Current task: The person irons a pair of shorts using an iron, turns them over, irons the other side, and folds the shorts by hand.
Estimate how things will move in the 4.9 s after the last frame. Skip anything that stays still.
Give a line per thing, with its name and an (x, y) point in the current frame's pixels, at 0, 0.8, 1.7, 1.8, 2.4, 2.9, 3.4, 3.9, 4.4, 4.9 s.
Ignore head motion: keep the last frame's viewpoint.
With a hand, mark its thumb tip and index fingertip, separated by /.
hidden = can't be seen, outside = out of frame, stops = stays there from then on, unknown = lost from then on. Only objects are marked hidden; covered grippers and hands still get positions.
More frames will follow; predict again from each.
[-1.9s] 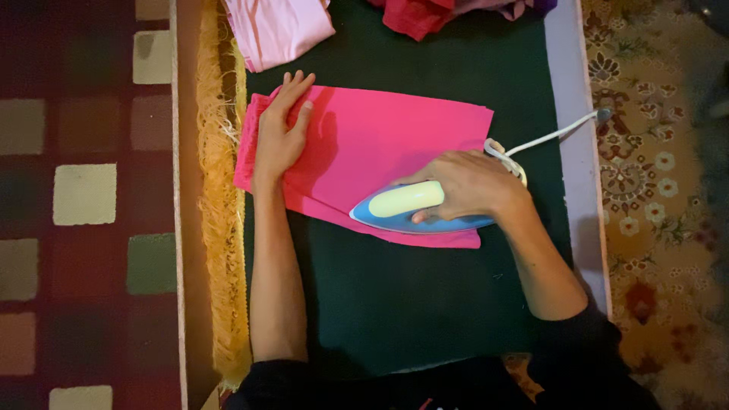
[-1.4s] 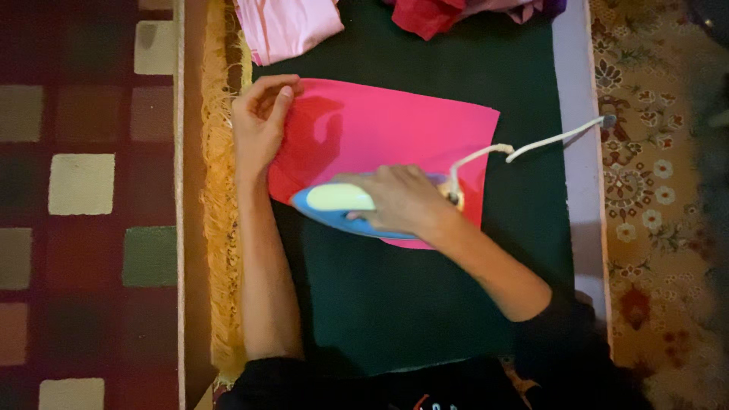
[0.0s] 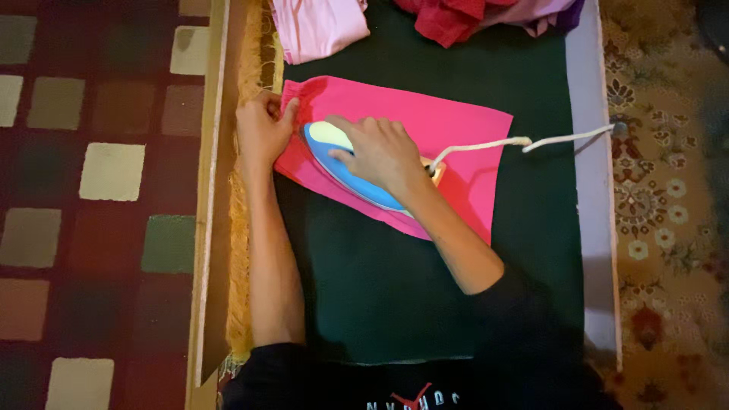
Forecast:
blue and yellow iron: (367, 169) (357, 163) (372, 161) (364, 149) (380, 178) (392, 182) (380, 179) (431, 200) (404, 192) (400, 192)
left hand: (294, 101)/(279, 105) (285, 106)/(275, 99) (290, 104)/(277, 107) (290, 105)/(276, 106) (294, 157)/(265, 146) (269, 153)/(264, 134) (277, 160)/(269, 136) (329, 93)/(362, 96) (329, 110)/(337, 111) (318, 116)/(312, 96)
right hand: (333, 157)/(331, 116) (328, 145)/(328, 105) (345, 138)/(354, 100) (338, 122)/(346, 80) (352, 187)/(331, 152) (365, 194)/(349, 157) (349, 200)/(328, 165) (398, 211)/(382, 171) (362, 191)/(351, 150) (362, 191)/(352, 150)

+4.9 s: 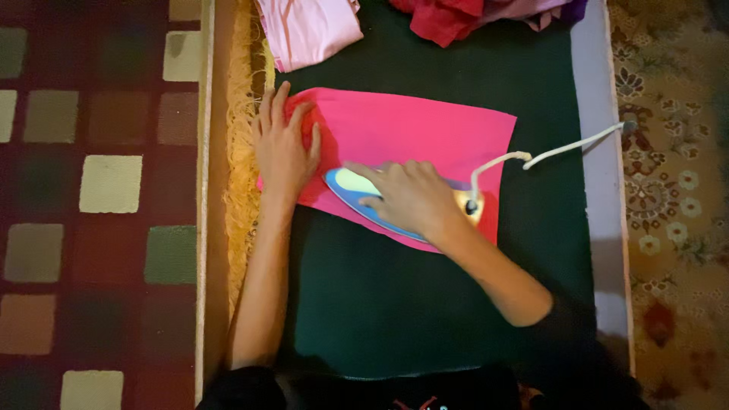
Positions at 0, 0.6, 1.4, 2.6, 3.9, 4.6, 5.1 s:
blue and yellow iron: (401, 205) (410, 180) (425, 168) (458, 192) (473, 158) (543, 173) (578, 30)
left hand: (315, 128)/(308, 108) (362, 147)/(361, 108) (389, 150)/(391, 110) (400, 142)/(396, 104) (424, 146)/(420, 112) stops
right hand: (361, 205)/(350, 164) (385, 149)/(388, 105) (405, 134)/(415, 98) (448, 157)/(458, 120) (467, 127)/(484, 88) (533, 150)/(556, 96) (565, 54)/(614, 42)

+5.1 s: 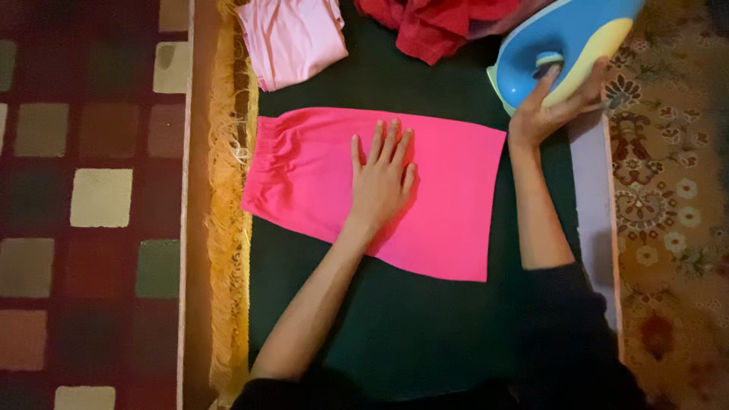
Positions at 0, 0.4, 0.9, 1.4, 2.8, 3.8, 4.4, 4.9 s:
bright pink shorts: (380, 190) (380, 190) (378, 188) (401, 122) (404, 180) (397, 179) stops
left hand: (411, 166)/(404, 129) (398, 164)/(398, 132) (294, 139)/(277, 133) (244, 109)/(232, 92) (316, 176)/(300, 182) (379, 225)/(380, 186) (396, 240)/(390, 229) (407, 199)/(399, 196)
right hand: (552, 70)/(600, 61) (528, 105)/(606, 93) (460, 156)/(476, 143) (537, 108)/(562, 75) (491, 135)/(504, 135) (506, 119)/(508, 122) (479, 139)/(487, 134) (508, 121)/(505, 128)

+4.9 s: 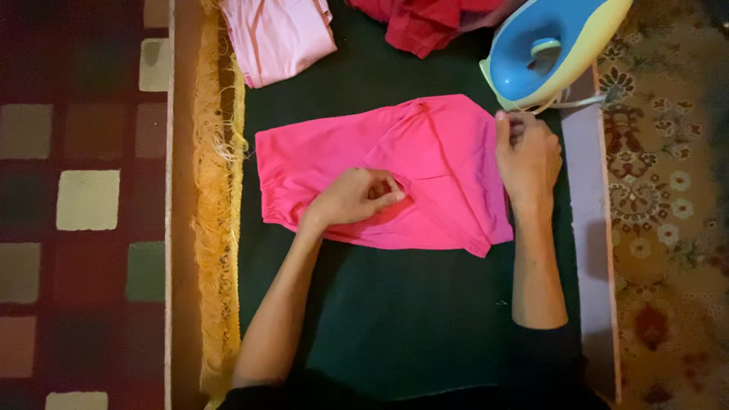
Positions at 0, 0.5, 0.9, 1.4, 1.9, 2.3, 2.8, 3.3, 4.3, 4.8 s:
left hand: (402, 198)/(394, 194) (404, 196)/(401, 183) (404, 196)/(402, 180) (403, 194)/(402, 174) (466, 197)/(490, 184) (489, 229)/(464, 212) (487, 245)/(490, 232) (316, 209)/(314, 214) (344, 164)/(337, 159) (417, 117)/(410, 101)
right hand: (505, 116)/(501, 123) (465, 124)/(484, 93) (486, 116)/(507, 92) (471, 184)/(482, 151) (521, 124)/(487, 147) (490, 131)/(489, 123) (498, 114)/(503, 108) (398, 194)/(407, 182) (377, 194)/(383, 199) (416, 140)/(426, 110)

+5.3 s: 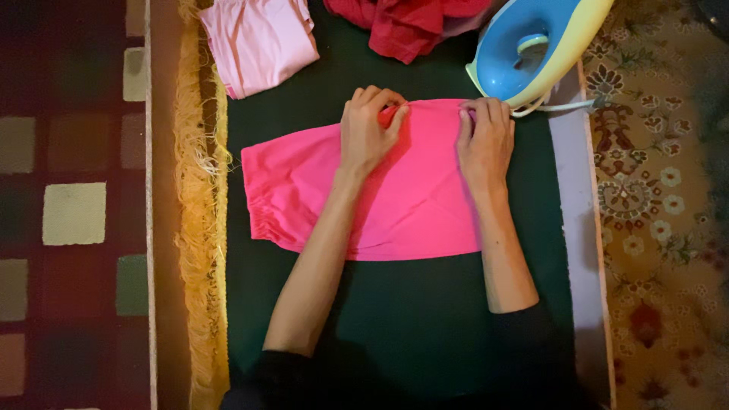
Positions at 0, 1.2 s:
right hand: (464, 112)/(465, 105) (470, 103)/(469, 89)

